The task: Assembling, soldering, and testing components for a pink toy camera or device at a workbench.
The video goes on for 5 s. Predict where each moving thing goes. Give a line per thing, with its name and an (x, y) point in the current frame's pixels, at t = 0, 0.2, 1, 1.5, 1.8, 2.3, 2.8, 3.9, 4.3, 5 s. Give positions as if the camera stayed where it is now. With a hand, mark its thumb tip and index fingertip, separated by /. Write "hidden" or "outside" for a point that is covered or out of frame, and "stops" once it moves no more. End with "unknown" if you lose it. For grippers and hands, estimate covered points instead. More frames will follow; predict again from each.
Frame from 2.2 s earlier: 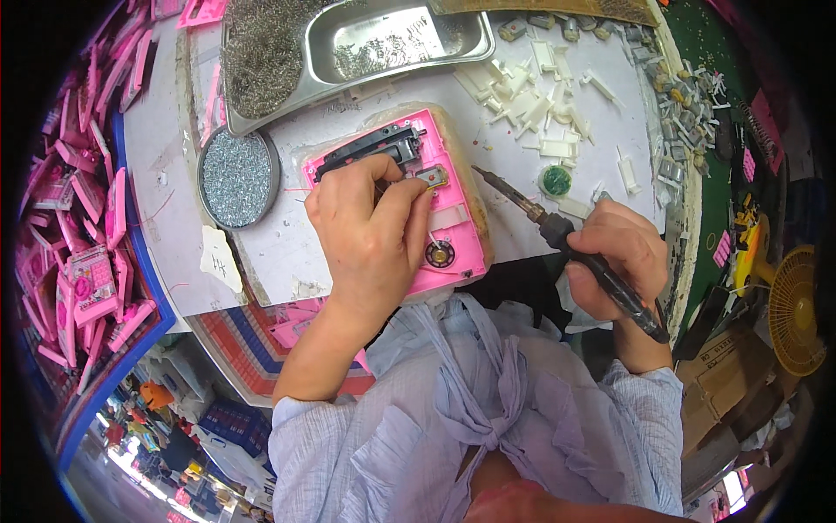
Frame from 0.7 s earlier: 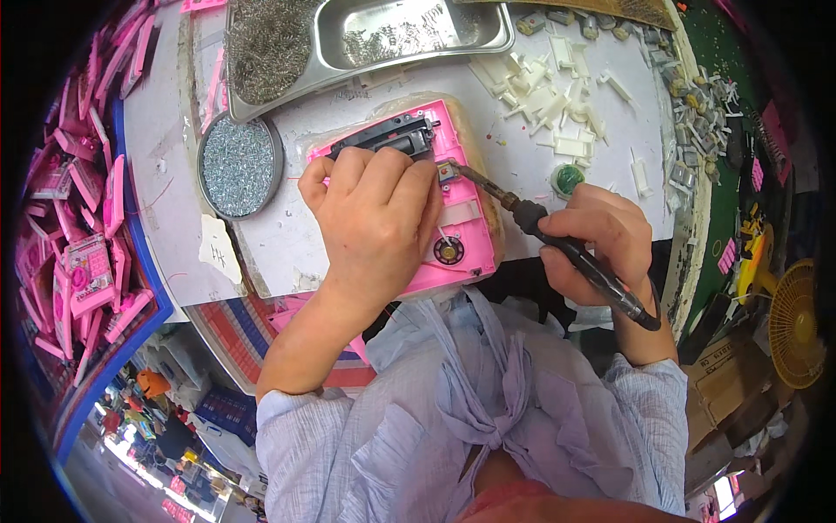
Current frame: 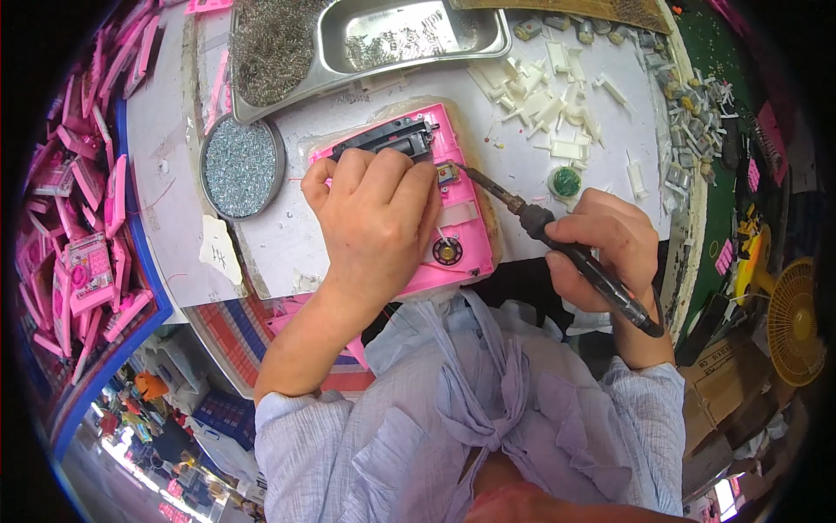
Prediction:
black soldering iron: (559, 241) (567, 238) (572, 173) (400, 113) (413, 118) (534, 219) (511, 230) (507, 237) (507, 237) (491, 226)
left hand: (426, 185)/(429, 173) (432, 188)/(429, 165) (369, 173)/(367, 168) (383, 180)/(383, 165) (390, 173)/(389, 167) (392, 186)/(384, 185) (385, 182)/(377, 184) stops
right hand: (549, 246)/(557, 226) (558, 244)/(566, 222) (559, 209)/(571, 149) (389, 164)/(362, 94) (398, 161)/(374, 101) (512, 228)/(530, 190) (492, 231)/(496, 207) (492, 235)/(480, 228) (494, 232)/(482, 224) (480, 221)/(469, 213)

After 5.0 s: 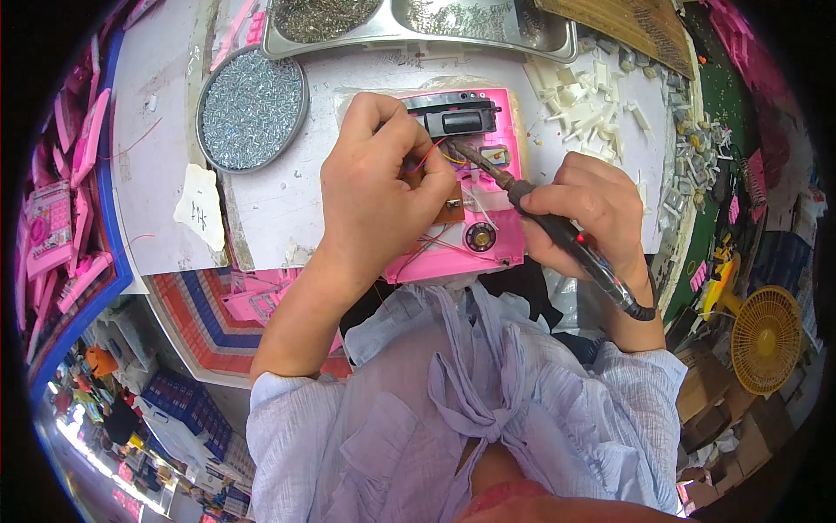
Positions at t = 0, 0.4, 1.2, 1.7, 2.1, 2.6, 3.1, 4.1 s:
black soldering iron: (543, 217) (544, 217) (565, 227) (576, 233) (579, 230) (619, 231) (525, 156) (589, 268)
left hand: (431, 155)/(420, 152) (431, 152)/(422, 151) (430, 149)/(421, 151) (428, 149)/(419, 151) (426, 153)/(419, 153) (460, 215)/(477, 202) (467, 187)/(462, 178) (461, 224)/(464, 212)
right hand: (525, 211)/(533, 201) (527, 208)/(533, 199) (542, 223)/(555, 207) (549, 226)/(567, 210) (553, 224)/(573, 209) (594, 228)/(621, 203) (492, 177)/(505, 113) (565, 271)/(563, 246)

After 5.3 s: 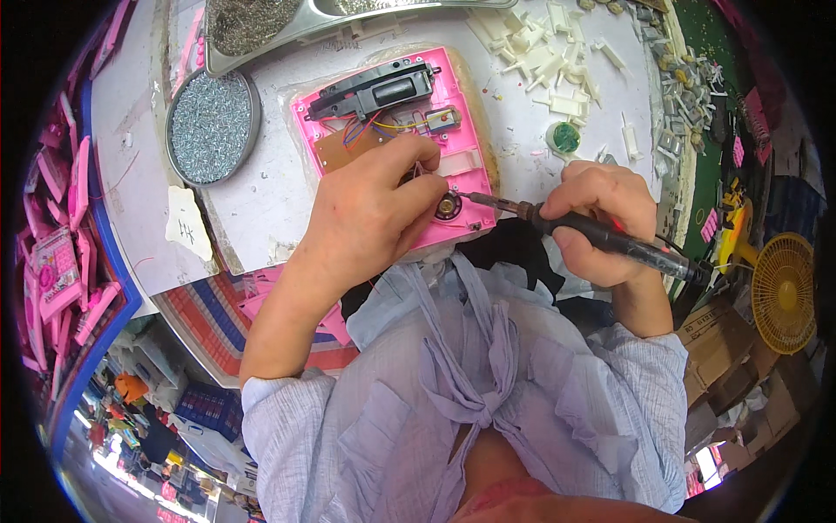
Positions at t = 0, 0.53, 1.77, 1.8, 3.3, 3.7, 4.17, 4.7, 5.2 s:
black soldering iron: (577, 228) (573, 225) (777, 209) (775, 196) (758, 143) stops
left hand: (426, 202)/(437, 186) (426, 205)/(441, 188) (420, 209)/(430, 193) (419, 209)/(429, 193) (418, 193)/(420, 177) (401, 203)/(405, 180) (401, 202)/(404, 184) (411, 204)/(420, 177) (414, 143)/(429, 114)
right hand: (557, 231)/(551, 207) (549, 225)/(540, 205) (776, 179)/(776, 180) (773, 167)/(773, 168) (457, 214)/(471, 207) (455, 213)/(456, 202) (461, 216)/(459, 204) (485, 122)/(498, 117) (461, 118)/(479, 116)

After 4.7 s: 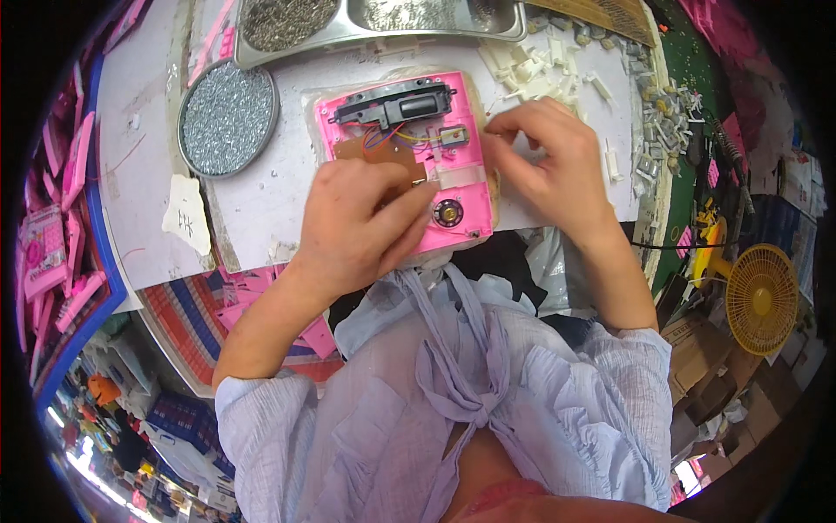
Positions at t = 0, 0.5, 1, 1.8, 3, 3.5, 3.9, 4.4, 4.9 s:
pink plastic back cover: hidden hidden hidden (724, 28) (414, 162) (406, 170) stops
left hand: (416, 211)/(429, 186) (424, 156)/(442, 130) (423, 135)/(427, 119) (431, 131)/(429, 104) (375, 183)/(336, 120) (368, 203)/(327, 149) (374, 215)/(332, 155) (228, 149)/(222, 143) (217, 136)/(216, 129)
right hand: (489, 142)/(500, 137) (466, 137)/(482, 136) (457, 185)/(465, 181) (720, 31)/(724, 32) (479, 210)/(495, 134) (473, 228)/(462, 158) (479, 223)/(461, 165) (374, 153)/(401, 127) (223, 75)/(235, 67)

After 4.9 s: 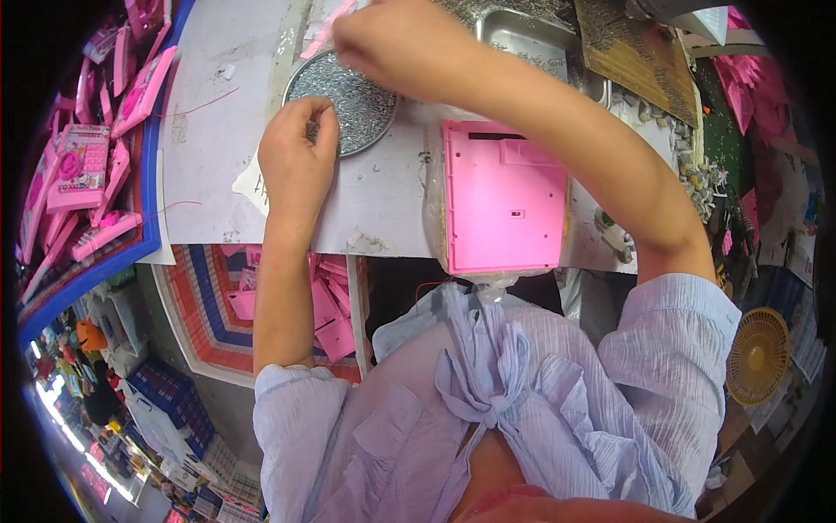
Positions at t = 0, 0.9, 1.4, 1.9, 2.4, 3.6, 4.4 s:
gray electric screwdriver: hidden hidden hidden hidden hidden (624, 64) (710, 316)
left hand: (330, 112)/(329, 104) (463, 162)/(443, 158) (345, 118)/(338, 118) (321, 103)/(310, 113) (534, 244)/(539, 235) (358, 109)/(345, 114) (523, 268)/(530, 254)
right hand: (359, 57)/(367, 53) (549, 129)/(553, 123) (373, 86)/(370, 80) (333, 74)/(345, 59) (569, 178)/(577, 174) (744, 78)/(696, 16) (718, 388)/(722, 322)

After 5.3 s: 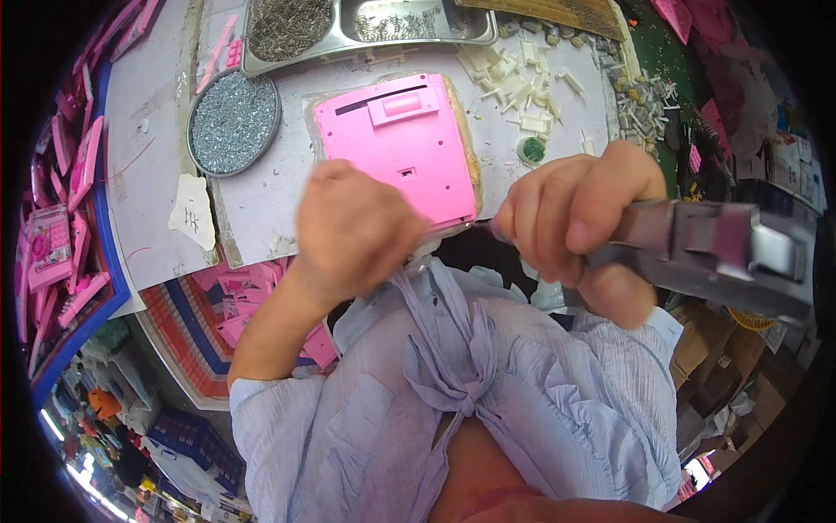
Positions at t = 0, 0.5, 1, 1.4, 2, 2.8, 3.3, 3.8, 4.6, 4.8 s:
gray electric screwdriver: (660, 246) (586, 298) (580, 252) (568, 156) outside (310, 73) (264, 56) outside (330, 40) (241, 54)
left hand: (418, 221)/(403, 219) (411, 191)/(395, 193) (417, 193)/(407, 184) (419, 198)/(406, 191) (421, 196)/(408, 191) (359, 187)/(340, 174) (342, 178)/(320, 157) (259, 136)/(252, 129) (259, 110)/(249, 118) (250, 120)/(239, 127)
right hand: (607, 298)/(583, 221) (492, 294)/(517, 265) (465, 236)/(496, 214) (449, 170)/(488, 148) (421, 17)/(434, 14) (311, 186)/(309, 96) (242, 107)/(276, 72) (265, 55)/(286, 46) (255, 120)/(284, 94) (216, 104)/(236, 71)

